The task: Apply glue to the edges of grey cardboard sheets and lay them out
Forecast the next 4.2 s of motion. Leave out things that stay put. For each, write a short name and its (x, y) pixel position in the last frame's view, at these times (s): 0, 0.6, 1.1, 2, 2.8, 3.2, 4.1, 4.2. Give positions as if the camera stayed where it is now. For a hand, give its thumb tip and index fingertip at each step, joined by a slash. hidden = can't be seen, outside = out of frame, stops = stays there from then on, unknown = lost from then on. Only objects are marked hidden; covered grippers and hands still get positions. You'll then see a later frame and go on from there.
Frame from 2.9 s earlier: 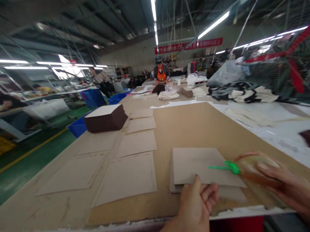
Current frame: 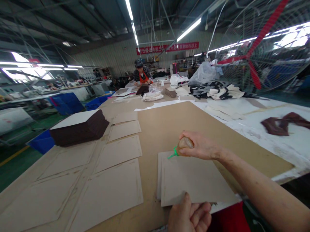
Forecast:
glue bottle with green nozzle: (184, 146) (184, 147) (222, 146) (226, 146) (234, 148) (238, 151) (256, 168) (255, 167)
grey cardboard sheet: (192, 180) (195, 180) (192, 176) (194, 176) (196, 175) (199, 177) (202, 177) (204, 177)
left hand: (187, 191)/(193, 195) (188, 192)/(194, 195) (190, 192)/(196, 196) (191, 194)/(196, 197) stops
right hand: (181, 151)/(182, 143) (181, 152)/(181, 144) (215, 149)/(216, 143) (220, 149)/(221, 143) (230, 152)/(231, 144) (235, 156)/(234, 147) (256, 175)/(249, 161) (254, 174)/(248, 160)

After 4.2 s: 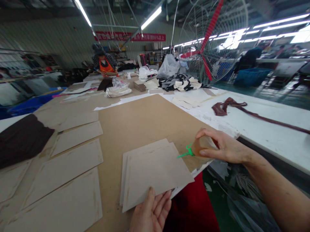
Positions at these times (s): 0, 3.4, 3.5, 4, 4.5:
glue bottle with green nozzle: (202, 147) hidden (203, 140) (203, 141) (204, 143)
grey cardboard sheet: (155, 173) (115, 109) stops
grey cardboard sheet: hidden (154, 166) (154, 166) (154, 166) (148, 163)
left hand: (156, 189)/(161, 187) (137, 145)/(136, 135) (133, 192)/(137, 151) (133, 191)/(131, 152) (125, 151)/(121, 147)

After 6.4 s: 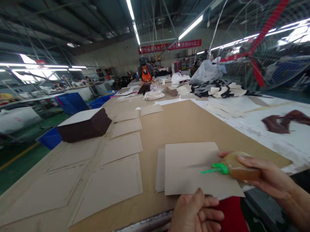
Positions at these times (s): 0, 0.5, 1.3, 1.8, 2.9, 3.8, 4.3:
glue bottle with green nozzle: (240, 167) (223, 170) (190, 175) (189, 158) (198, 141) (205, 141) (210, 142)
grey cardboard sheet: (196, 169) (193, 170) (186, 165) (192, 171) (194, 172) (193, 172) (192, 171)
left hand: (199, 187)/(214, 200) (192, 184)/(205, 193) (193, 182)/(209, 193) (192, 184)/(215, 202) (192, 183)/(216, 205) (194, 181)/(215, 205) (193, 182)/(213, 202)

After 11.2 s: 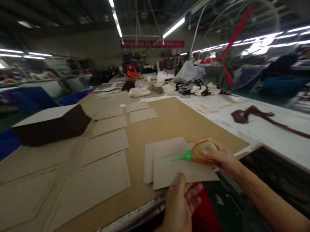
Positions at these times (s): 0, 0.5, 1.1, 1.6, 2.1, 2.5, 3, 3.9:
glue bottle with green nozzle: (202, 153) (188, 168) (183, 171) (177, 151) (174, 140) (191, 136) (216, 138) (243, 164)
grey cardboard sheet: (179, 164) (170, 164) (170, 164) (179, 169) (181, 165) (180, 165) (178, 164) (177, 164)
right hand: (200, 151)/(196, 145) (187, 172)/(182, 158) (182, 175)/(178, 161) (174, 153)/(175, 145) (170, 142)/(172, 137) (187, 139)/(188, 134) (211, 138)/(213, 134) (241, 168)/(237, 156)

